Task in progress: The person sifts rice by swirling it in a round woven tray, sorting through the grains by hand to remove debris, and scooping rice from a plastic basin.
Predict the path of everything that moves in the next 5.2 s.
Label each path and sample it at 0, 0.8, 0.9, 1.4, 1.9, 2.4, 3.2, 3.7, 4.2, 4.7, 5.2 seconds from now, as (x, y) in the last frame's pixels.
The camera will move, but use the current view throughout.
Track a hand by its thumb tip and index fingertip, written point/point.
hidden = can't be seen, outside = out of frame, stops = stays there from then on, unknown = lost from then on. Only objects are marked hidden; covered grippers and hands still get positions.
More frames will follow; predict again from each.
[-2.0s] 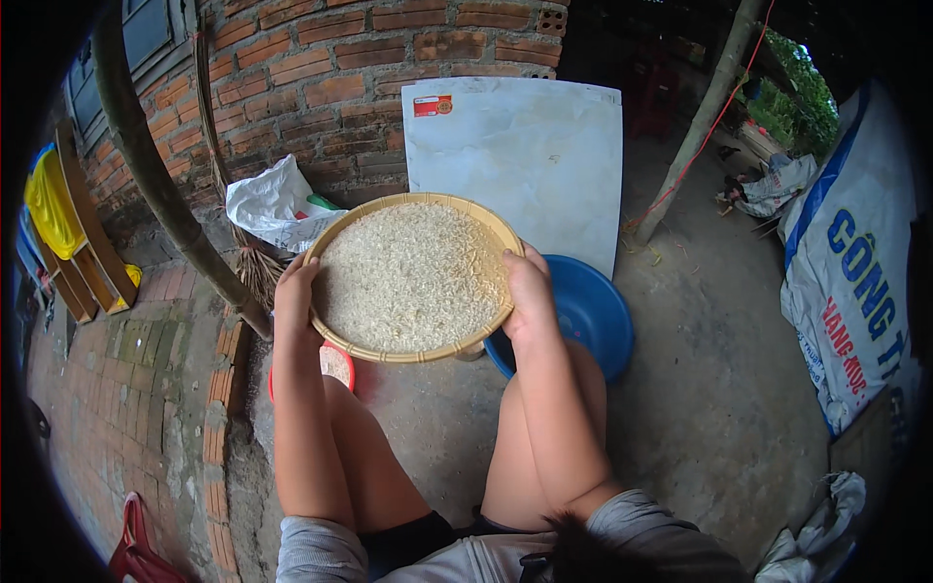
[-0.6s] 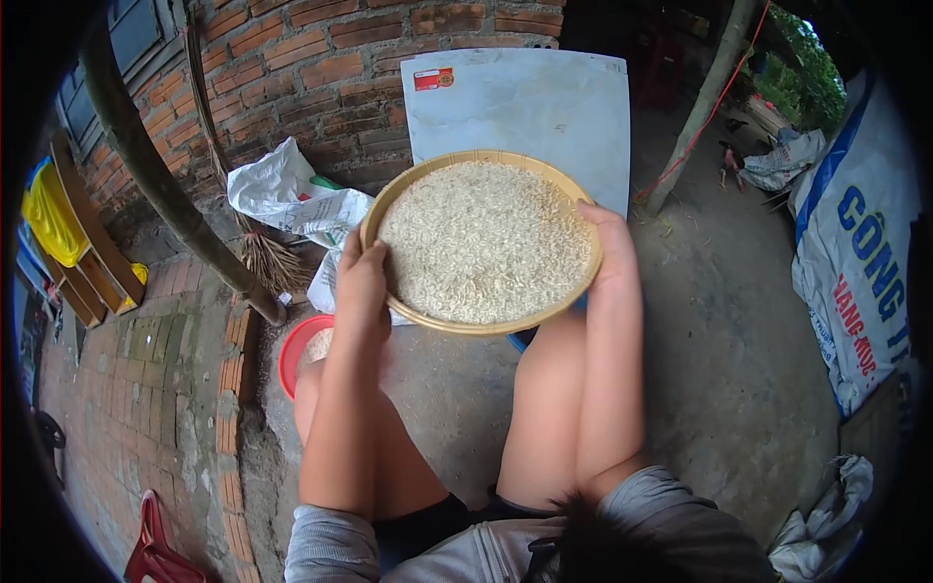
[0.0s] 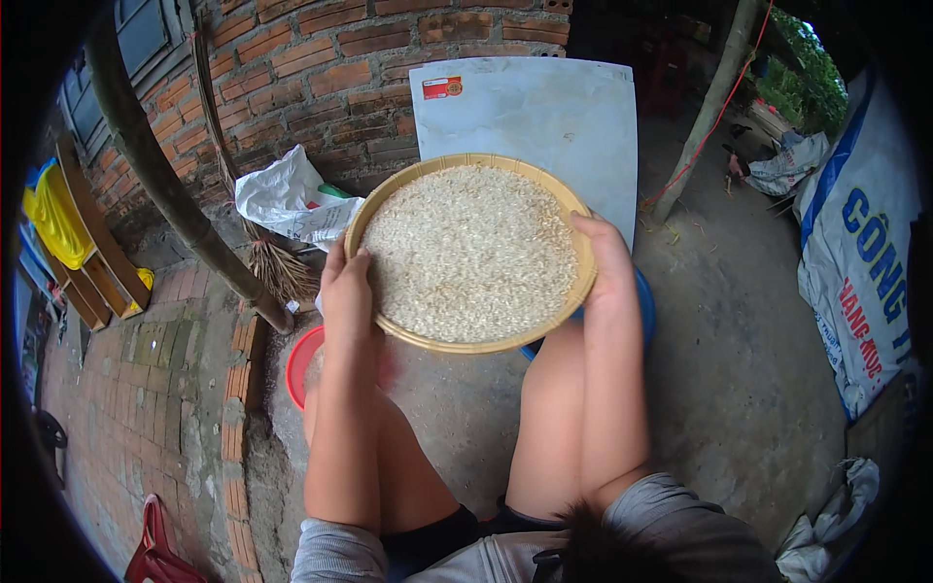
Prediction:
round woven tray of rice: (471, 252) (500, 249) (505, 247) (457, 261) (482, 251) (463, 257) (442, 261) (455, 258) (430, 267) (433, 317) (439, 405)
left hand: (362, 250)/(357, 227) (403, 249)/(394, 222) (404, 243)/(396, 217) (357, 247)/(368, 232) (384, 248)/(376, 223) (366, 247)/(374, 230) (350, 254)/(355, 239) (364, 255)/(368, 238) (352, 273)/(354, 264) (365, 318)/(361, 316) (393, 422)/(382, 409)
right hand: (572, 214)/(555, 200) (601, 212)/(578, 201) (597, 214)/(578, 202) (559, 231)/(547, 220) (577, 218)/(555, 209) (567, 226)/(554, 214) (550, 221)/(533, 214) (555, 224)/(538, 216) (504, 244)/(493, 237) (499, 294)/(504, 293) (487, 389)/(492, 388)

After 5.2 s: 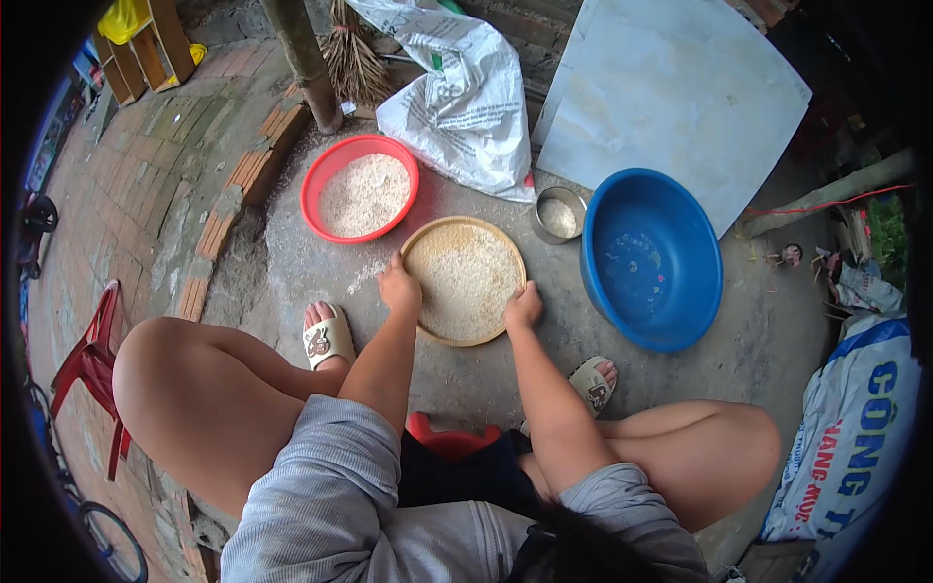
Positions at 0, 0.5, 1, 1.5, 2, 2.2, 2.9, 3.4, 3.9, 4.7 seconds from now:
left hand: (402, 275)/(397, 256) (504, 302)/(503, 289) (488, 222)/(487, 244) (503, 169)/(498, 197) (454, 221)/(460, 228) (455, 250)/(458, 251) (473, 284)/(471, 259) unknown
right hand: (518, 288)/(523, 290) (519, 285)/(523, 287) (511, 247)/(493, 248) (489, 230)/(477, 225) (503, 253)/(490, 248) (521, 256)/(512, 247) (507, 272)/(519, 261) (484, 289)/(492, 265) (478, 295)/(482, 278) (501, 279)/(501, 271)

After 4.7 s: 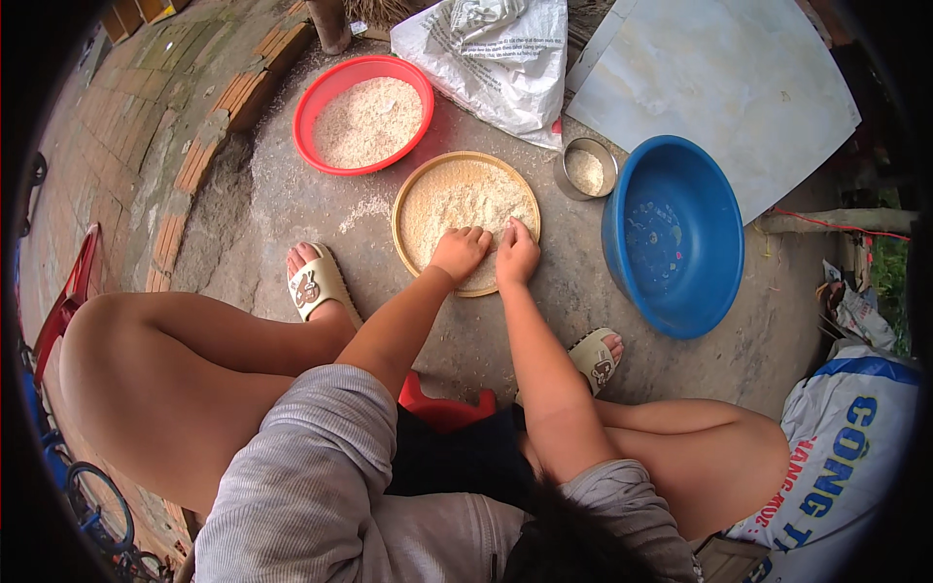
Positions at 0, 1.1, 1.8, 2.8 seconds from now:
left hand: (485, 248)/(481, 242) (573, 150)/(547, 179) (472, 239)/(468, 199) (443, 218)/(444, 186)
right hand: (512, 229)/(512, 219) (510, 209)/(496, 206) (597, 143)/(584, 160) unknown

